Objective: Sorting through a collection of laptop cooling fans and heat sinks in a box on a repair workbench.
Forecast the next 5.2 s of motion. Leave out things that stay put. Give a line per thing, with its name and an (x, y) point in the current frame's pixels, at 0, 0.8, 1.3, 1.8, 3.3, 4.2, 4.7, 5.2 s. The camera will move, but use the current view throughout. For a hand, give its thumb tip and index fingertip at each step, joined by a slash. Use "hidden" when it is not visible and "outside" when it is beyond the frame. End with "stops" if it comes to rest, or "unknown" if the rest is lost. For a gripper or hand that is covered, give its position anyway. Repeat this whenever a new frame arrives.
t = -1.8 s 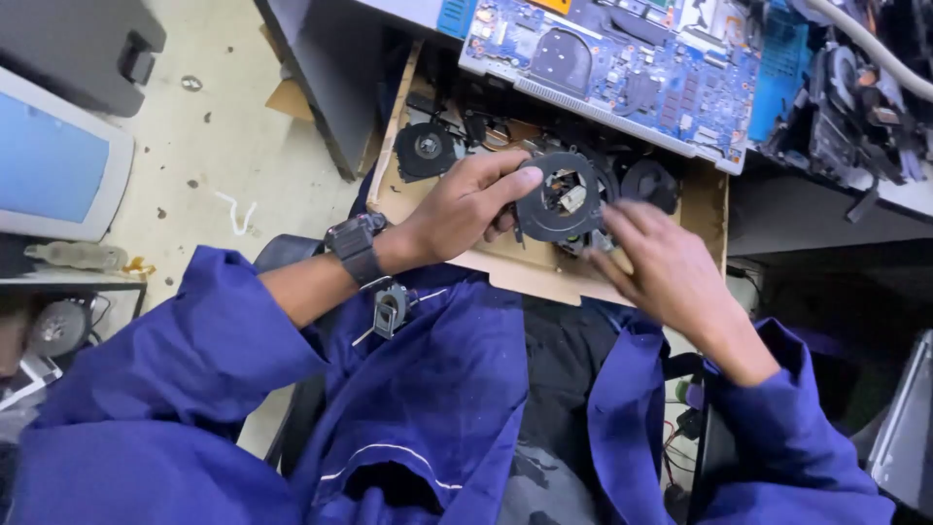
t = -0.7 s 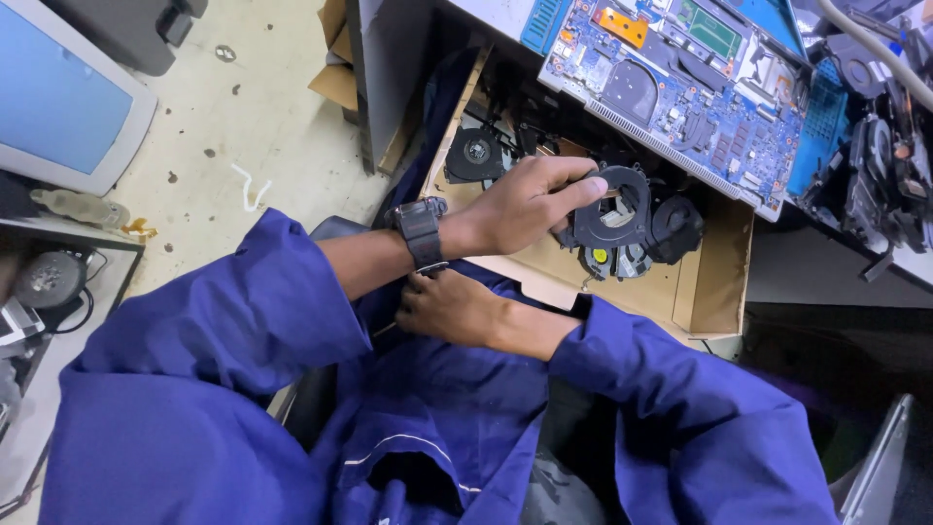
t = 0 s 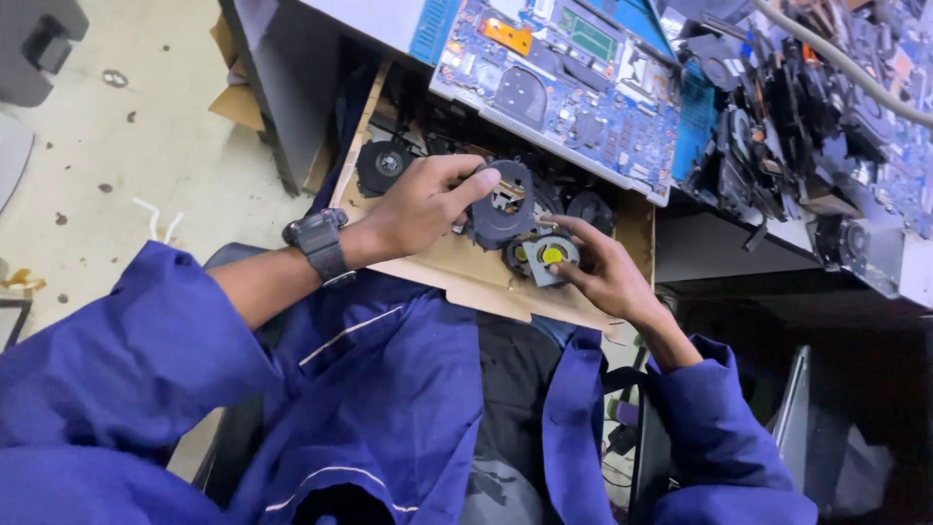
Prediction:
black ring-shaped fan cover: (501, 201) (485, 215) (528, 291) (640, 291) (871, 241) stops
left hand: (493, 170)/(477, 203) (488, 221)/(475, 222) (497, 284)/(503, 281) (518, 279)/(523, 273) (509, 284)/(502, 277) (494, 282)/(492, 272) stops
right hand: (548, 267)/(541, 212) (578, 259)/(581, 229) (559, 296)/(546, 281) (694, 301)/(689, 285) (923, 278)/outside (818, 68)/(878, 46) (846, 79)/(873, 54) (840, 86)/(866, 50)

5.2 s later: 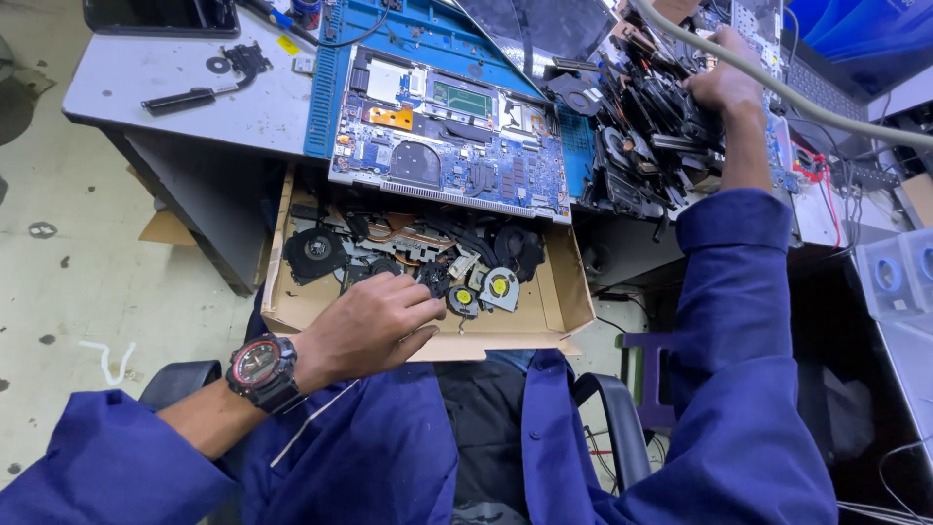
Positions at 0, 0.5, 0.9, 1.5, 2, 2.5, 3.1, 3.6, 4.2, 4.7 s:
black fan with long heat pipes and copper plate: hidden (747, 140) (542, 230) (416, 266) (421, 283) (445, 293) stops
curved copper heat sink with silver bracket: hidden hidden hidden hidden hidden hidden hidden hidden (663, 17) (571, 168)
left hand: (437, 331)/(433, 319) (441, 328)/(435, 318) (444, 354)/(439, 341) (399, 350)/(389, 319) (383, 342)/(359, 314) (402, 330)/(387, 304) (409, 338)/(395, 310) stops
right hand: (689, 87)/(698, 55) (732, 57)/outside (590, 257)/(554, 192) (462, 272)/(414, 256) (456, 289)/(439, 273) (680, 66)/(682, 55) (653, 76)/(662, 47) (656, 76)/(660, 47) (682, 51)/(670, 22) (600, 204)/(568, 141)

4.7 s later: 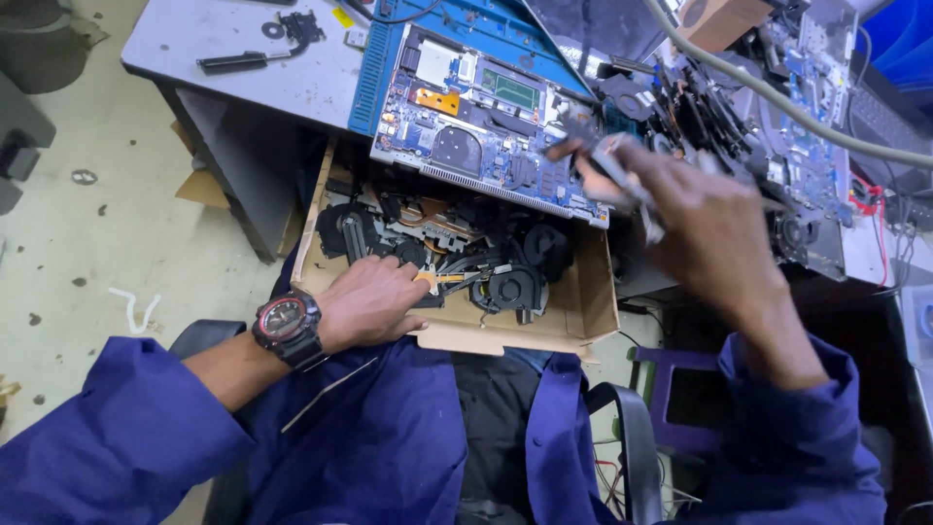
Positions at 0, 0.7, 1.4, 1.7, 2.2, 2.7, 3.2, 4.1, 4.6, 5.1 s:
curved copper heat sink with silver bracket: (612, 172) (432, 259) (444, 259) (454, 259) stops
left hand: (424, 324)/(413, 293) (417, 342)/(402, 306) (427, 329)/(404, 303) stops
right hand: (636, 213)/(613, 143) (463, 289)/(437, 232) (480, 270)/(472, 238) (635, 175)/(646, 147) (742, 121)/(756, 99) (757, 113)/(751, 89) (675, 153)/(723, 102) (705, 154)/(724, 93) (718, 139)/(731, 94) (723, 140)/(736, 95)

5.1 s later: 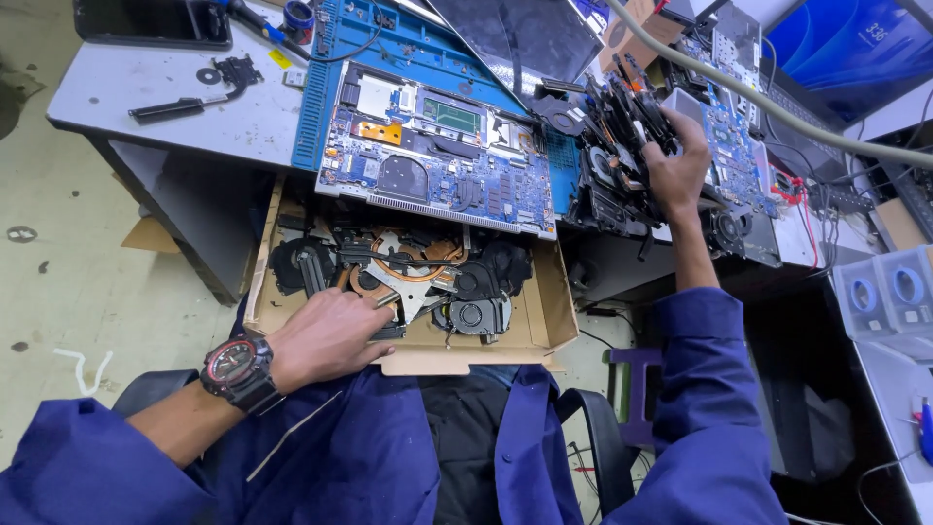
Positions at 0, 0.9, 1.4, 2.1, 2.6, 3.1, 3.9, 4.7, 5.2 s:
bunch of black laptop fans: (652, 125) (633, 259) (548, 280) (517, 279) (516, 279) (515, 275) (494, 261) (516, 285) (522, 288)
gray metal-backed fan: hidden hidden hidden hidden hidden hidden hidden (482, 259) (489, 279)
left hand: (388, 352)/(377, 327) (394, 348)/(373, 328) (391, 354)/(379, 328) (389, 353)/(377, 328) (390, 350)/(380, 324) (388, 350)/(380, 322) (389, 354)/(375, 328) (477, 316)/(487, 265) (490, 304)/(490, 267)
right hand: (654, 145)/(658, 104) (644, 305)/(651, 248) (555, 306)/(549, 263) (501, 277)/(515, 243) (515, 274)/(528, 256) (504, 276)/(521, 250) (480, 279)/(490, 238) (497, 265)/(501, 241) (503, 273)/(504, 245)

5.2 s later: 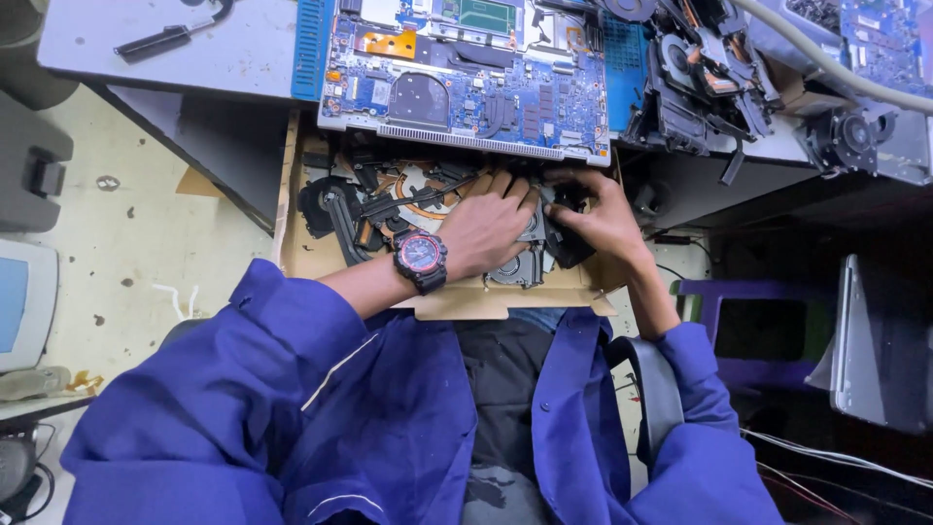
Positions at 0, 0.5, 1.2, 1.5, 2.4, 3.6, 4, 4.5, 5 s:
curved copper heat sink with silver bracket: (423, 209) (423, 209) (448, 230) stops
gray metal-backed fan: (528, 216) (522, 213) (463, 206) (430, 171) hidden hidden hidden hidden hidden
left hand: (528, 245)/(529, 202) (523, 252)/(540, 189) (454, 239)/(455, 197) (445, 198)/(430, 152) (419, 171)/(402, 156) (436, 216)/(449, 172) stops
right hand: (544, 209)/(547, 174) (549, 210)/(543, 179) (555, 201)/(549, 180) (553, 200)/(547, 182) (556, 203)/(549, 185) (566, 208)/(579, 174) (585, 201)/(580, 180) (555, 218)/(563, 180) (719, 65)/(760, 33)

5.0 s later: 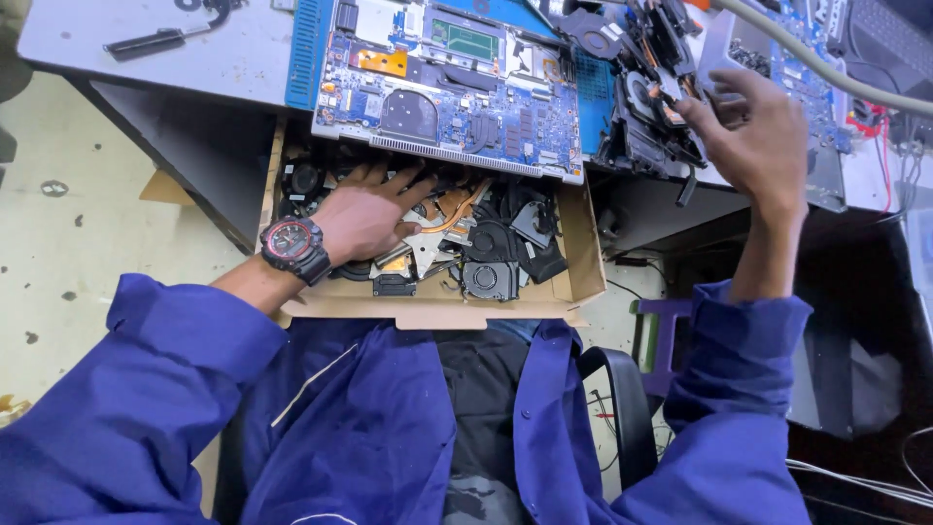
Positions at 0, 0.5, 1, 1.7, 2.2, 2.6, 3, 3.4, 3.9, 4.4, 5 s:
bunch of gray fans with heat sinks: (663, 51) (663, 51) (664, 46) (650, 42) (645, 37) (653, 29) (657, 29) (675, 38) (674, 39) (520, 192) (452, 218)
black blower fan with thin heat pipe: (592, 35) (592, 35) (592, 35) (609, 17) (612, 17) (615, 18) (617, 18) (602, 21) (556, 67) stops
left hand: (419, 229)/(431, 180) (420, 230)/(433, 180) (419, 230)/(432, 182) (419, 228)/(432, 182) (417, 231)/(431, 184) (419, 229)/(431, 182) (418, 231)/(431, 183) (420, 231)/(431, 183) (418, 231)/(432, 183) (418, 229)/(448, 188) (390, 229)/(404, 176)
right hand: (677, 101)/(709, 76) (647, 112)/(681, 37) (651, 113)/outside (671, 106)/outside (684, 86)/outside (670, 78)/(646, 2) (688, 61)/(667, 22) (705, 43)/outside (706, 60)/(689, 16) (628, 275)/(604, 249) (471, 253)/(443, 235)

